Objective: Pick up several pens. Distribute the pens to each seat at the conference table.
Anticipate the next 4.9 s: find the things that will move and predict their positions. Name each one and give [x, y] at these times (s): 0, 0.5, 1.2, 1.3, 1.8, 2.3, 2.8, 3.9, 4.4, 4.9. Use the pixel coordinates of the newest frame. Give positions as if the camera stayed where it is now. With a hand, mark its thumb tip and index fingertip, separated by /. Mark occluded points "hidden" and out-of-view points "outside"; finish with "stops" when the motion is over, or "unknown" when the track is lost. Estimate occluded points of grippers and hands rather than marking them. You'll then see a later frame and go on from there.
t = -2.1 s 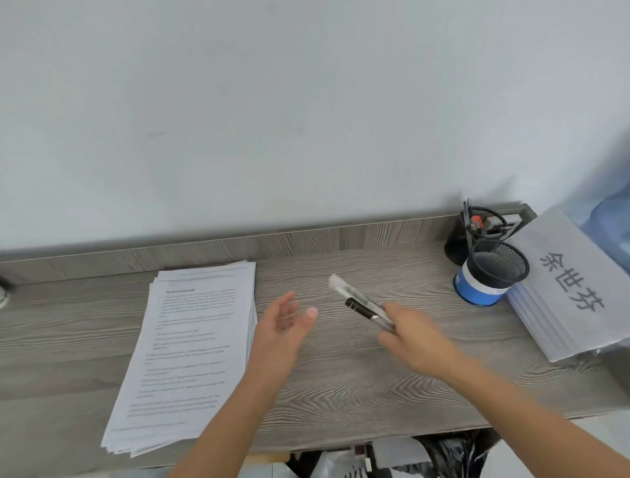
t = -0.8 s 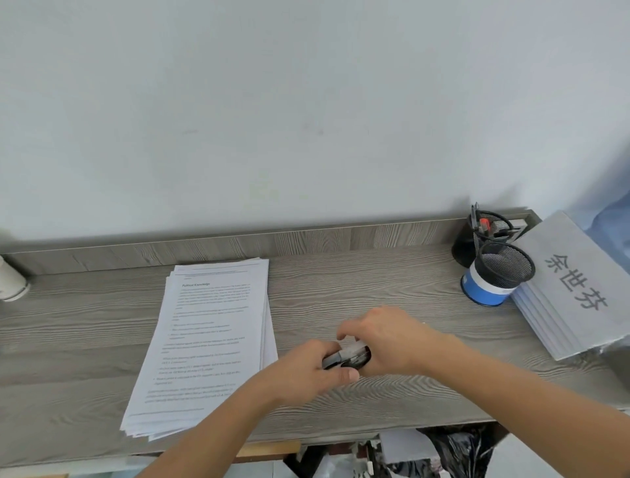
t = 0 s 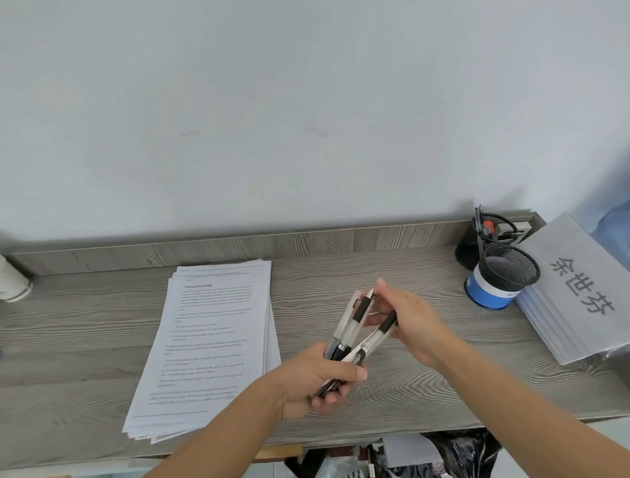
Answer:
bunch of pens: [351, 340] [343, 373] outside outside hidden hidden hidden hidden hidden hidden
left hand: [368, 379]/[362, 371] [364, 413]/[359, 405] outside outside unknown
right hand: [377, 279]/[354, 301] [343, 281]/[341, 302] outside outside unknown

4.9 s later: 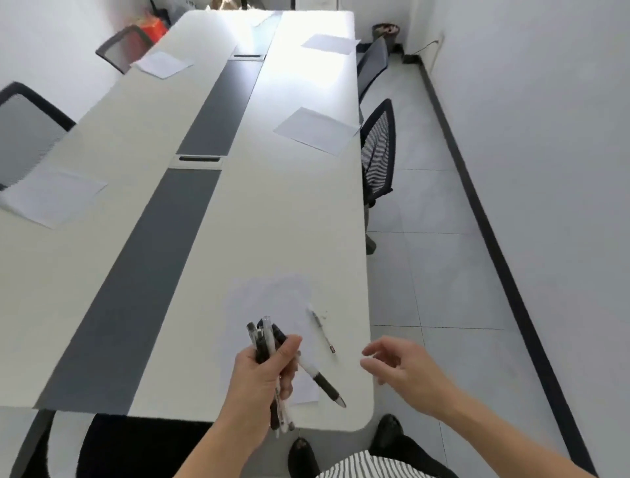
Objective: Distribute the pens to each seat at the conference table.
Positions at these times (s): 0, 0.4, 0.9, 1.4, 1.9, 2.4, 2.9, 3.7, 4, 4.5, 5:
bunch of pens: [271, 373] [428, 309] [460, 240] [424, 128] [403, 90] [364, 88] [338, 90] [363, 42] [403, 25] [417, 5] outside
pen with black cap and grip: [310, 369] [456, 306] [538, 226] [495, 126] [440, 82] [364, 75] [329, 105] [331, 103] [331, 103] [331, 103] hidden
white and orange pen: hidden hidden [492, 225] [444, 106] [415, 73] [371, 70] [343, 68] [373, 24] [414, 8] outside outside
left hand: [302, 341]/[297, 348] [459, 283]/[449, 296] [472, 217]/[471, 227] [432, 109]/[434, 118] [400, 76]/[401, 84] [355, 76]/[357, 84] [326, 81]/[329, 87] [361, 32]/[365, 44] [403, 15]/[404, 25] outside/[420, 6] outside
right hand: [361, 360]/[362, 359] [470, 329]/[466, 334] [553, 246]/[543, 256] [508, 135]/[501, 147] [450, 84]/[452, 92] [375, 77]/[376, 81] [338, 106]/[338, 107] [383, 55]/[383, 54] [422, 33]/[420, 37] [431, 23]/[432, 23] [421, 1]/outside

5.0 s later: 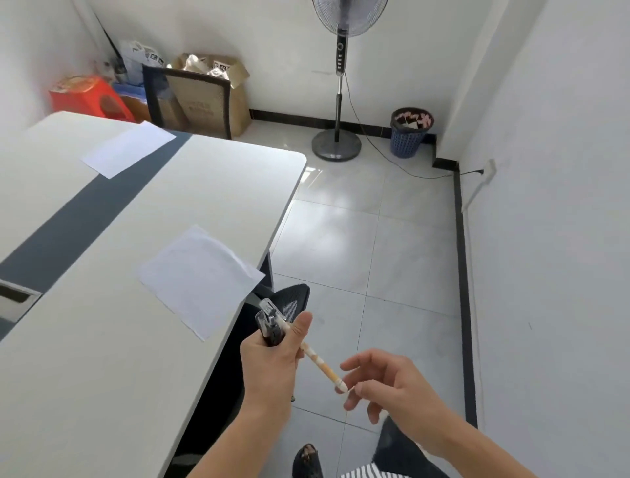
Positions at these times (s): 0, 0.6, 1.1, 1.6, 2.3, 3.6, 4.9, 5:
bunch of pens: [276, 340] [296, 282] [213, 293] [185, 303] [309, 168] [273, 69] [160, 47] [154, 44]
white and orange pen: [307, 350] [316, 220] [228, 213] [230, 229] stops
clear gel pen with black grip: hidden hidden hidden hidden [326, 164] [308, 51] [139, 37] [128, 40]
left hand: [311, 316]/[296, 352] [290, 246]/[295, 258] [200, 271]/[205, 267] [170, 280]/[188, 278] [312, 147]/[317, 153] [272, 58]/[273, 65] [144, 45]/[149, 48] [138, 42]/[142, 46]
right hand: [357, 390]/[343, 376] [342, 227]/[344, 232] [245, 213]/[249, 217] [247, 226]/[251, 226] [342, 159]/[340, 165] [316, 49]/[320, 55] [144, 31]/[153, 33] [133, 34]/[141, 36]

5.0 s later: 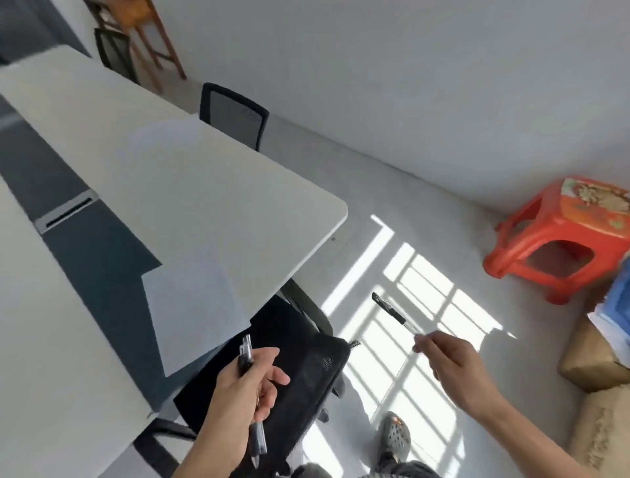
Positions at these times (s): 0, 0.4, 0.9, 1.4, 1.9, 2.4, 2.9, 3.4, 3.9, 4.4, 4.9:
bunch of pens: [251, 399] [206, 426] [179, 408] [264, 310] hidden hidden hidden hidden hidden hidden hidden
clear gel pen with black grip: [402, 319] [303, 254] [249, 253] stops
clear gel pen with black grip: hidden hidden hidden [273, 319] [360, 194] [359, 100] [347, 62] [266, 64] [195, 69] [146, 110] [152, 117]
black retractable pen: hidden hidden hidden [267, 317] [354, 202] [323, 132] [316, 87] [269, 96] [211, 86] [206, 79] [192, 68]
left hand: [276, 352]/[279, 360] [197, 378]/[214, 373] [166, 371]/[189, 366] [242, 284]/[263, 289] [354, 173]/[357, 181] [326, 108]/[329, 119] [312, 73]/[316, 76] [257, 88]/[261, 88] [195, 79]/[199, 81] [184, 84]/[189, 85] [177, 68]/[183, 73]
right hand: [417, 336]/[414, 358] [321, 259]/[322, 267] [271, 259]/[268, 264] [279, 242]/[278, 241] [384, 182]/[380, 191] [381, 104]/[384, 109] [364, 63]/[367, 68] [284, 58]/[288, 62] [209, 61]/[213, 65] [155, 100]/[166, 104] [167, 106]/[168, 104]

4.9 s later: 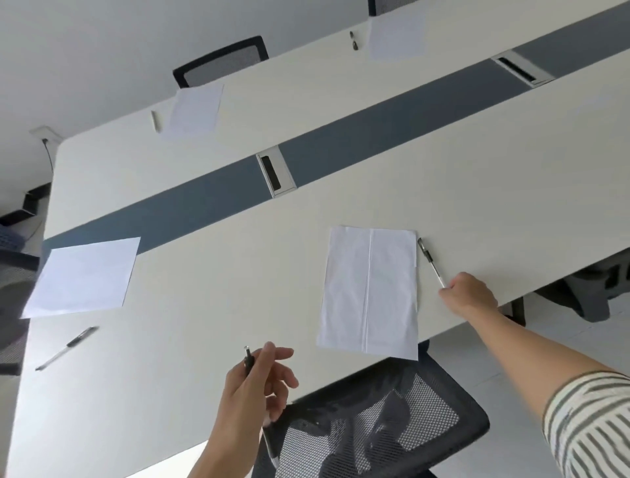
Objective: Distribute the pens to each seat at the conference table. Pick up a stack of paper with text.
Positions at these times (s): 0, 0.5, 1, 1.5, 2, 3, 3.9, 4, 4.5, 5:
black retractable pen: [254, 384] [325, 376] outside outside outside outside outside stops
left hand: [273, 343]/[294, 355] [319, 317]/[352, 351] outside outside outside outside outside outside outside outside
right hand: [449, 294]/[453, 298] [428, 378]/[427, 377] outside outside outside outside outside outside outside outside

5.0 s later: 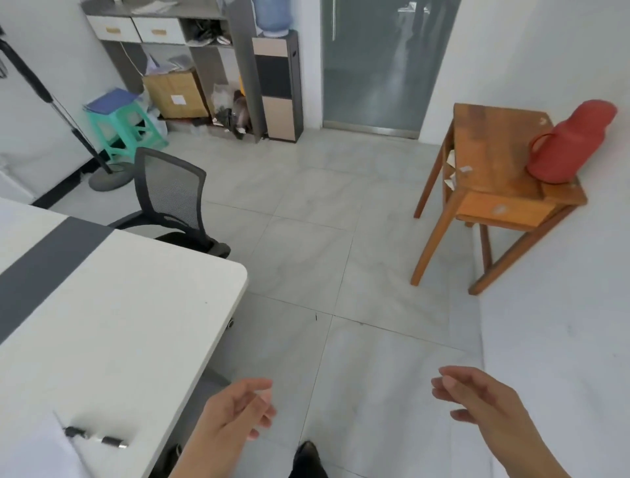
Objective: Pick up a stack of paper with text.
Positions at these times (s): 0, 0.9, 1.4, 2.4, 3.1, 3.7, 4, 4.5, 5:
left hand: [267, 401]/[273, 393] [281, 147]/[286, 146] [249, 95]/[250, 101] [166, 35]/[168, 42] [113, 22]/[115, 22] [119, 6]/[120, 9] outside/[124, 1] [140, 4]/[142, 4] [141, 7]/[144, 7]
right hand: [445, 383]/[438, 378] [367, 138]/[365, 137] [303, 68]/[300, 67] [211, 28]/[209, 28] [160, 13]/[159, 13] [155, 3]/[155, 2] outside outside/[171, 1] outside

